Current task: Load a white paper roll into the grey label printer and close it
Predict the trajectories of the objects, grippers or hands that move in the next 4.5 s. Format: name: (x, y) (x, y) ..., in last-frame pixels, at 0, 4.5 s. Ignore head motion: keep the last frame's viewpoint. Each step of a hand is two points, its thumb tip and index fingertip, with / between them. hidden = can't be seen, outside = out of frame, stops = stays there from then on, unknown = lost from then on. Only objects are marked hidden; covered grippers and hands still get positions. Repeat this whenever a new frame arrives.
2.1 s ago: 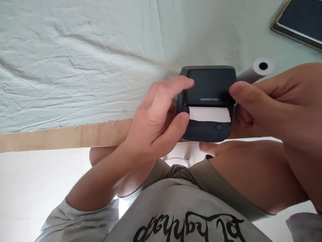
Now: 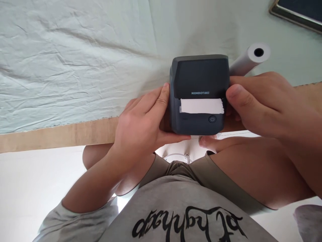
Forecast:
white paper roll with narrow core: (250, 61) (198, 69)
right hand: (229, 88)/(227, 108) (201, 65)/(203, 74)

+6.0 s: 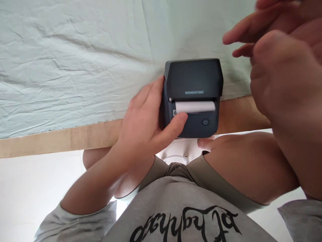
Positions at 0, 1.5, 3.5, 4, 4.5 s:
white paper roll with narrow core: (195, 107) hidden (194, 87) (192, 91) hidden
left hand: (188, 114)/(175, 80) (186, 134)/(179, 76) (188, 140)/(172, 89) (189, 140)/(172, 88) (183, 131)/(164, 89)

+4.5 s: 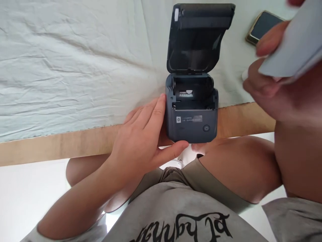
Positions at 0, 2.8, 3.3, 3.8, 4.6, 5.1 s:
white paper roll with wide black core: hidden hidden hidden (215, 83) (200, 84) (189, 93)

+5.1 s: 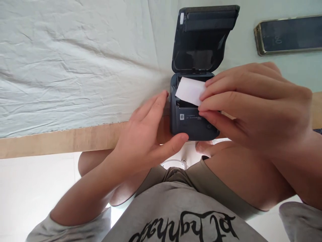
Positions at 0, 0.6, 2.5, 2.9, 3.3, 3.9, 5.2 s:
white paper roll with wide black core: (194, 91) (195, 87) (197, 115) (199, 115) (199, 115) (199, 115) hidden
left hand: (185, 134)/(172, 93) (188, 116)/(179, 86) (183, 118)/(185, 83) (190, 132)/(191, 96) (199, 146)/(173, 93) (191, 141)/(173, 94) (189, 135)/(172, 94)
right hand: (204, 104)/(208, 110) (193, 90)/(186, 71) (211, 94)/(244, 123) (192, 102)/(234, 122) (218, 100)/(227, 122) (196, 108)/(218, 113) unknown

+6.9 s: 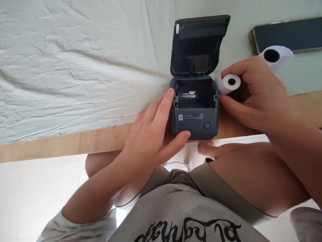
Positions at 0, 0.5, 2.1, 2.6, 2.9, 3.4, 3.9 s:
white paper roll with narrow core: (227, 84) (226, 81) (193, 105) (195, 107) (197, 114) stops
left hand: (190, 135)/(176, 89) (191, 135)/(178, 90) (189, 114)/(184, 90) (187, 120)/(178, 84) (187, 120)/(176, 76) (193, 137)/(185, 97) (194, 143)/(176, 90)
right hand: (216, 96)/(215, 78) (216, 96)/(212, 71) (200, 116)/(191, 109) (216, 80)/(224, 33) (220, 75)/(208, 57) (198, 100)/(191, 78) (219, 101)/(200, 73)

